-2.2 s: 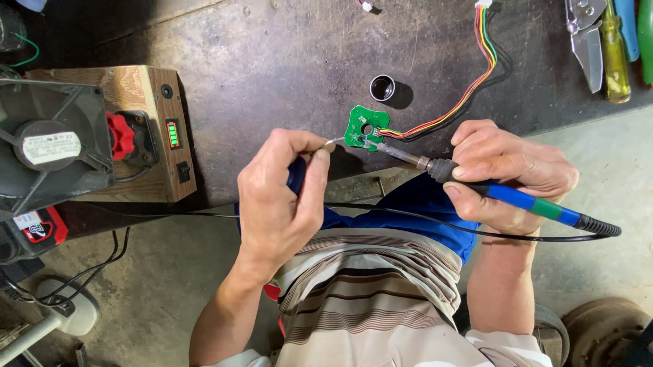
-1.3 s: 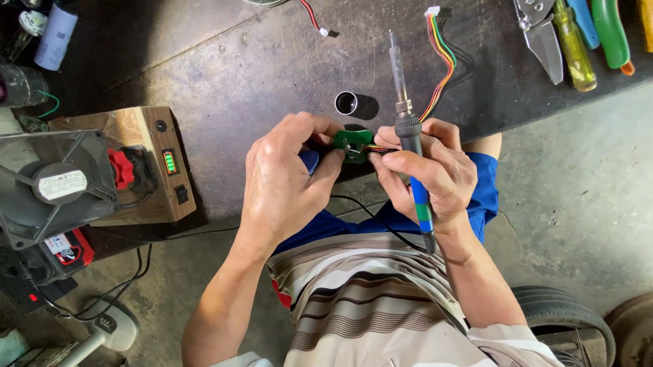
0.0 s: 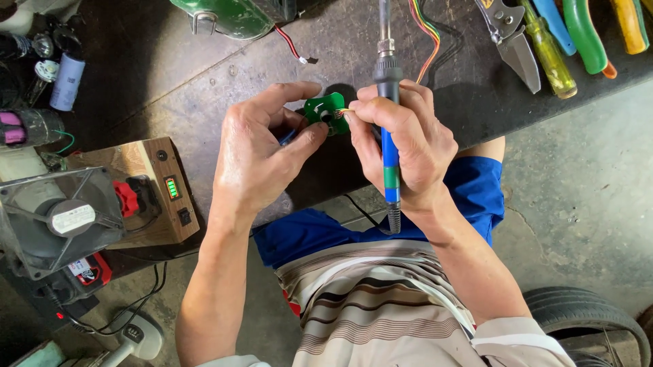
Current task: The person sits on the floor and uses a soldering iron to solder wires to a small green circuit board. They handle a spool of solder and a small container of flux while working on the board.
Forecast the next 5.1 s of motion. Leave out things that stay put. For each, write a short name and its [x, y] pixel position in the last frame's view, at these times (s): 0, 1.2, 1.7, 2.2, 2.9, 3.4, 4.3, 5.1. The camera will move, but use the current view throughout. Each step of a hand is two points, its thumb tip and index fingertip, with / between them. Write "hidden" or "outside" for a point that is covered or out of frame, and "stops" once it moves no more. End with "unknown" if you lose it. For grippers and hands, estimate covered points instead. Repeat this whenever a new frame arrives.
blue-handled soldering iron: [389, 107] [459, 154] [458, 148] [459, 143] [451, 155] stops
blue solder spool: [288, 137] [287, 127] [289, 127] [289, 127] [290, 126] [290, 126] [257, 163] [289, 177]
left hand: [321, 128]/[324, 97] [316, 125]/[315, 101] [317, 126]/[313, 100] [315, 127]/[312, 100] [315, 127]/[312, 101] [314, 128]/[313, 100] [297, 151]/[274, 123] [297, 146]/[295, 157]
right hand: [351, 104]/[358, 104] [443, 150]/[455, 140] [433, 143]/[455, 137] [437, 128]/[440, 127] [427, 152]/[453, 146] [424, 152]/[449, 146] stops

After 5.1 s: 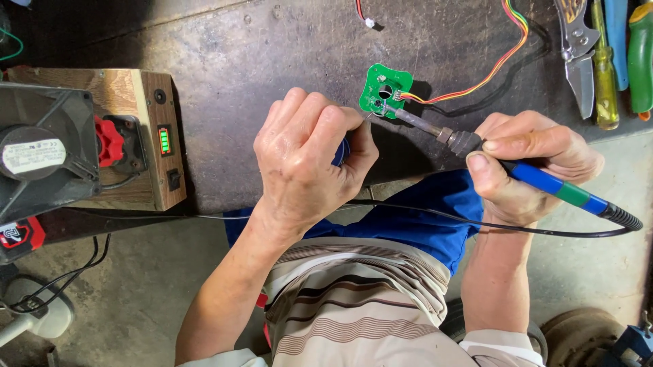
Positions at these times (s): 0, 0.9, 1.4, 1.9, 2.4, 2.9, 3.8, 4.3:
blue solder spool: [338, 152] [328, 147] [293, 144] [290, 153] [287, 163] stops
left hand: [348, 119]/[349, 130] [340, 119]/[340, 130] [306, 118]/[301, 134] [366, 96]/[363, 65] [370, 104]/[365, 84] stops

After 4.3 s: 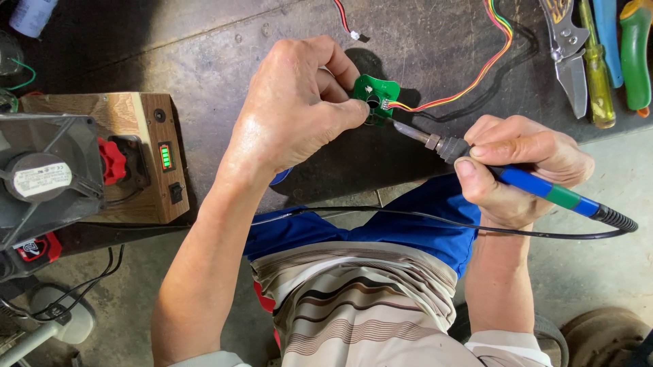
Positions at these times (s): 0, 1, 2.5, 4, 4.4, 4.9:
blue-handled soldering iron: [490, 166] [489, 169] [488, 169] [520, 172] [531, 169] [540, 164]
right hand: [459, 160]/[485, 155] [458, 162]/[487, 156] [452, 162]/[482, 156] [500, 162]/[520, 162] [529, 163]/[547, 162] [539, 153]/[555, 158]

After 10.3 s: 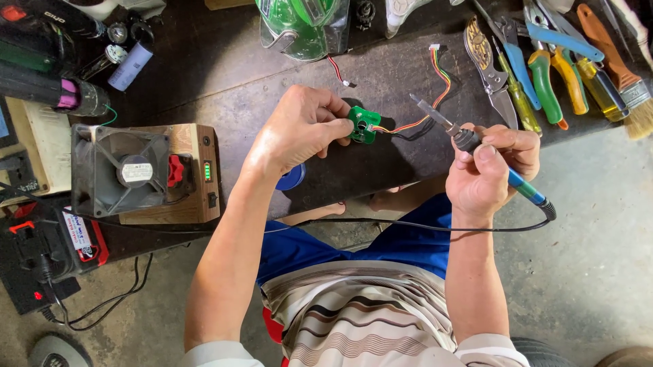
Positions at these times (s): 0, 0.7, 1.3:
left hand: [349, 129]/[351, 127] [301, 179]/[301, 169] [230, 268]/[233, 259]
right hand: [484, 146]/[489, 151] [485, 143]/[492, 148] [497, 158]/[500, 182]

